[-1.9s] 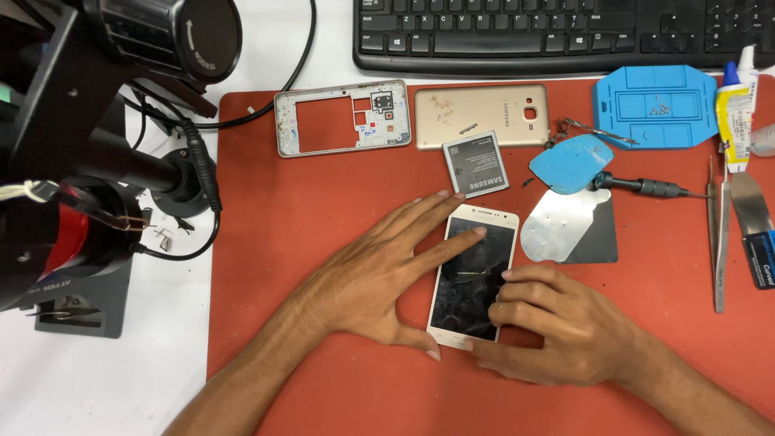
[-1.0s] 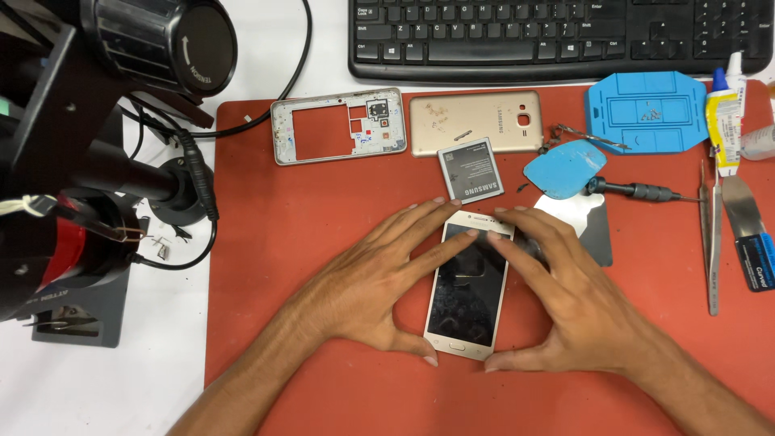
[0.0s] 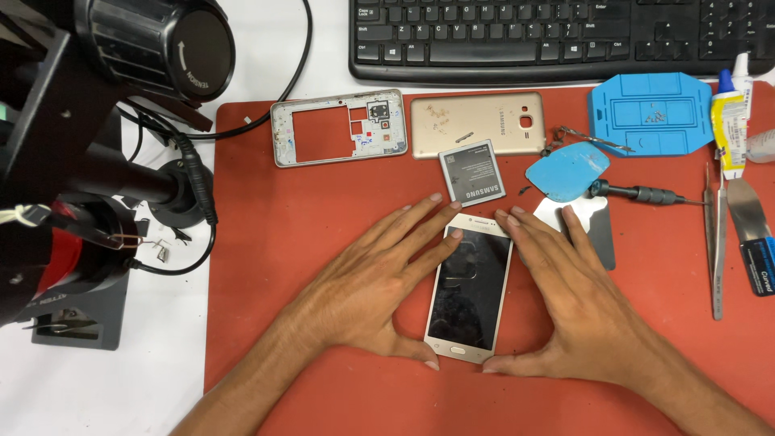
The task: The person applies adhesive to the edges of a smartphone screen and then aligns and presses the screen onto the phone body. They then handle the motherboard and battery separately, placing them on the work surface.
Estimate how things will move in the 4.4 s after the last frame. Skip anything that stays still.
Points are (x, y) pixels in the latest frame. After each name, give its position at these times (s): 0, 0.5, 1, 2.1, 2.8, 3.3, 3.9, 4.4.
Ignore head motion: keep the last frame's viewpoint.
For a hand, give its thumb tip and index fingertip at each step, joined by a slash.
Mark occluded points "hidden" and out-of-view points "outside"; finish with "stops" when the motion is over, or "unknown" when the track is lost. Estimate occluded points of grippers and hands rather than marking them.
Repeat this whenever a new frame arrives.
gold smartphone with exposed circuit board back: (469, 288) (469, 288) (469, 290) (491, 311) (515, 307) (525, 308) (521, 303) (509, 252)
left hand: (445, 371)/(464, 233) (458, 344)/(465, 236) (461, 315)/(471, 210) (508, 265)/(502, 250) (543, 268)/(539, 248) (554, 276)/(543, 253) (541, 261)/(535, 249) (530, 223)/(528, 193)
right hand: (478, 377)/(504, 221) (479, 376)/(502, 222) (478, 372)/(494, 224) (537, 312)/(543, 224) (554, 269)/(553, 257) (561, 273)/(560, 255) (555, 262)/(556, 246) (555, 208)/(555, 198)

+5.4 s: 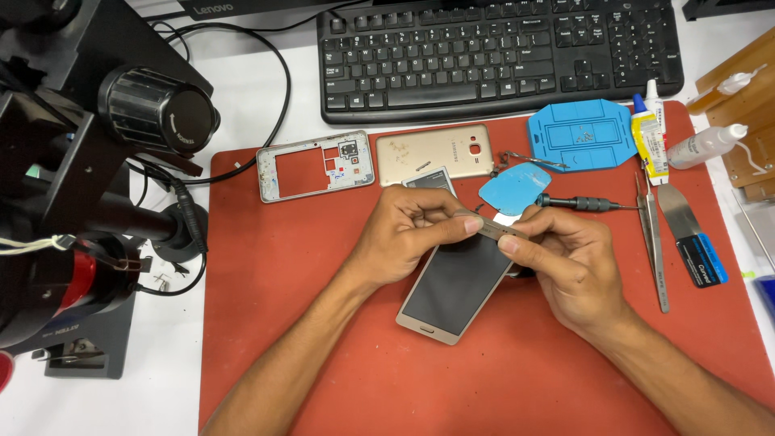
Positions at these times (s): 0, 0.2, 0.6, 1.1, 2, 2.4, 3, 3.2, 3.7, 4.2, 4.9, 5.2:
gold smartphone with exposed circuit board back: (458, 277) (458, 277) (463, 269) (466, 282) (466, 281) (458, 290) (454, 294) (451, 295) (443, 286) (467, 229) (463, 234) (479, 229)
left hand: (471, 225)/(470, 230) (473, 222)/(473, 227) (474, 218)/(476, 211) (477, 218)/(484, 221) (484, 231)/(488, 237) (482, 233)/(486, 235) (484, 239)/(496, 243) (481, 242)/(491, 247) (468, 222)/(475, 230) (447, 243)/(448, 225) (427, 241)/(448, 240) (456, 242)/(465, 210)
right hand: (504, 238)/(508, 234) (503, 239)/(506, 232) (504, 234)/(505, 225) (512, 231)/(512, 233) (515, 237)/(516, 236) (515, 239)/(513, 251) (502, 245)/(524, 279) (501, 244)/(525, 281) (481, 264)/(490, 252) (523, 236)/(551, 236) (501, 247)/(519, 205) (533, 228)/(538, 215)

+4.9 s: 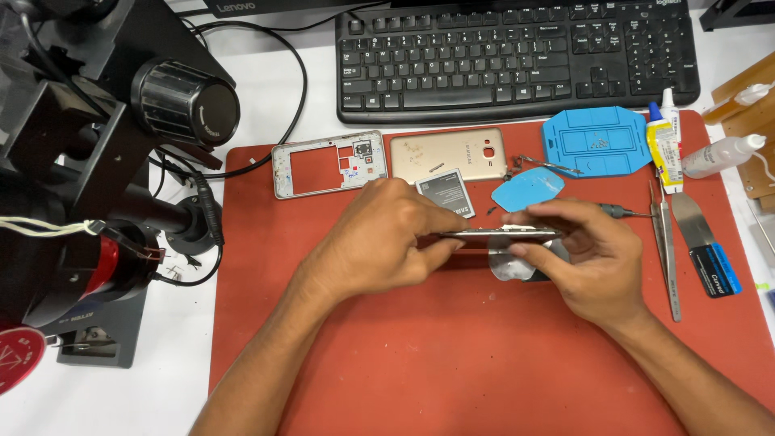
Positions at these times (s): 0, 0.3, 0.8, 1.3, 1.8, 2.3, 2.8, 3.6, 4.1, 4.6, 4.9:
gold smartphone with exposed circuit board back: (478, 235) (496, 230) (522, 237) (472, 249) (486, 275) (497, 263) (505, 289) (525, 288) (515, 292) stops
left hand: (443, 240)/(465, 240) (475, 242)/(485, 210) (459, 239)/(473, 232) (498, 259)/(492, 247) (505, 259)/(500, 224) (497, 221)/(499, 179) (522, 257)/(525, 236) (545, 265)/(544, 244) (535, 262)/(534, 244) (532, 245)/(535, 249) (537, 248)/(540, 252)
right hand: (515, 249)/(535, 208) (548, 231)/(554, 219) (579, 243)/(595, 240) (497, 271)/(517, 229) (519, 276)/(532, 256) (525, 266)/(542, 251) (547, 271)/(568, 225) (554, 264)/(550, 243) (547, 269)/(545, 246) stops

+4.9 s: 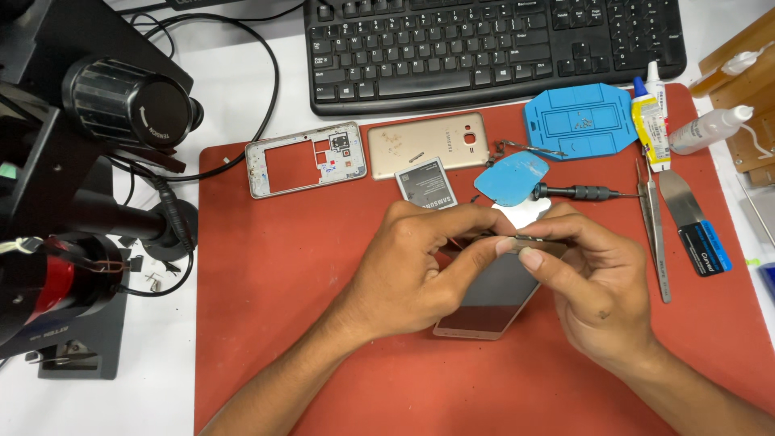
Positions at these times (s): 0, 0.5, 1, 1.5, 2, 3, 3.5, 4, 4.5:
gold smartphone with exposed circuit board back: (492, 287) (493, 280) (515, 260) (513, 258) (516, 258) (528, 255) (530, 249) (520, 239) (522, 239)
left hand: (509, 239)/(514, 242) (507, 242)/(517, 228) (502, 269)/(526, 272) (513, 310)/(538, 303) (527, 318)/(540, 312) (533, 313)/(517, 323) (540, 306)/(544, 302) (537, 296)/(540, 284) (534, 270)/(534, 279)
right hand: (528, 257)/(527, 231) (526, 253)/(526, 224) (547, 269)/(550, 268) (567, 274)/(566, 293) (581, 277)/(573, 295) (618, 283)/(589, 301) (607, 262)/(578, 285) (586, 248)/(587, 276) (586, 245)/(587, 272)

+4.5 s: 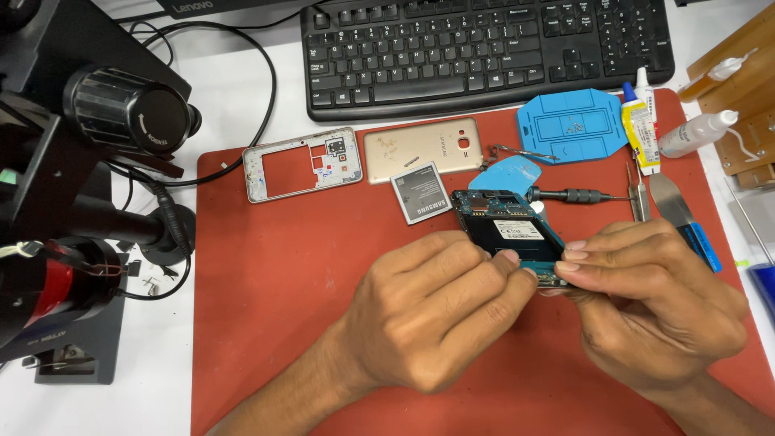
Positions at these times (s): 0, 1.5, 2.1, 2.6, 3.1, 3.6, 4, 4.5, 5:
gold smartphone with exposed circuit board back: (511, 239) (507, 252) (519, 273) (451, 318) (442, 312) stops
left hand: (520, 268)/(521, 277) (507, 268)/(508, 268) (462, 258)/(492, 269) (386, 345)/(395, 343) (375, 341)/(370, 342) (408, 355)/(390, 298) (423, 354)/(395, 290) (424, 352)/(395, 288) (423, 355)/(403, 294)
right hand: (575, 245)/(576, 271) (529, 265)/(552, 267) (534, 292)/(556, 274) (432, 368)/(425, 363) (487, 338)/(451, 268) (490, 327)/(456, 270) (499, 318)/(464, 268) (498, 314)/(464, 267) (517, 308)/(478, 267)

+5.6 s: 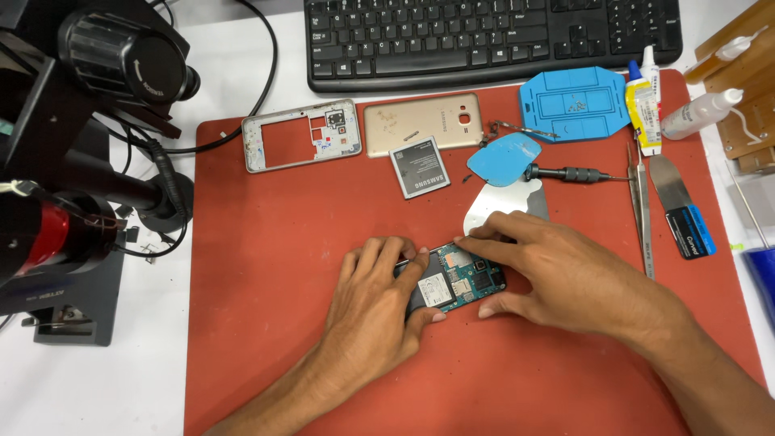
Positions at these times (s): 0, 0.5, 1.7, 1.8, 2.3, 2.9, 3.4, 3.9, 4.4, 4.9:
gold smartphone with exposed circuit board back: (438, 281) (440, 282) (438, 283) (438, 283) (436, 285) (433, 286) (432, 284) (435, 284) (423, 294) (420, 295)
left hand: (441, 315)/(428, 254) (441, 315)/(426, 251) (438, 308)/(428, 285) (439, 311)/(429, 289) (427, 326)/(426, 293) (400, 329)/(393, 271) (406, 331)/(395, 265) (406, 332)/(398, 263) (382, 328)/(391, 268) (379, 336)/(378, 272)
right hand: (481, 311)/(455, 245) (480, 294)/(463, 251) (474, 294)/(457, 264) (478, 294)/(458, 265) (480, 289)/(461, 267) (471, 294)/(455, 265) (470, 302)/(449, 246) (484, 292)/(462, 245) (469, 328)/(448, 265) (472, 329)/(474, 278)

